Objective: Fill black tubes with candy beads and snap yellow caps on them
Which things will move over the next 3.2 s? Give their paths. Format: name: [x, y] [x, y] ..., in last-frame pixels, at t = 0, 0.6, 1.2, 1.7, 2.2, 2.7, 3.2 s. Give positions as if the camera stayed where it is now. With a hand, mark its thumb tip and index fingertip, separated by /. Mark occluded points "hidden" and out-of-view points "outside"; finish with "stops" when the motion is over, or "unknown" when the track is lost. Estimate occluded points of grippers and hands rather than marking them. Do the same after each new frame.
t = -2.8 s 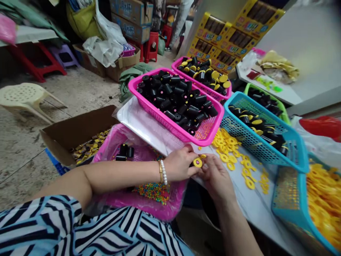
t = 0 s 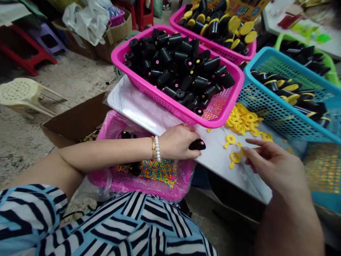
black tube with pink tip: [198, 145] [190, 158] [180, 173] [197, 151] [197, 151] [200, 151] [202, 150]
yellow ring cap: [235, 158] [223, 148] [228, 154] [204, 152] stops
left hand: [200, 152]/[196, 144] [164, 178]/[167, 173] [179, 181]/[188, 171] [202, 159]/[201, 150] [203, 159]/[200, 150] [211, 153]/[203, 157] [206, 157]/[206, 147]

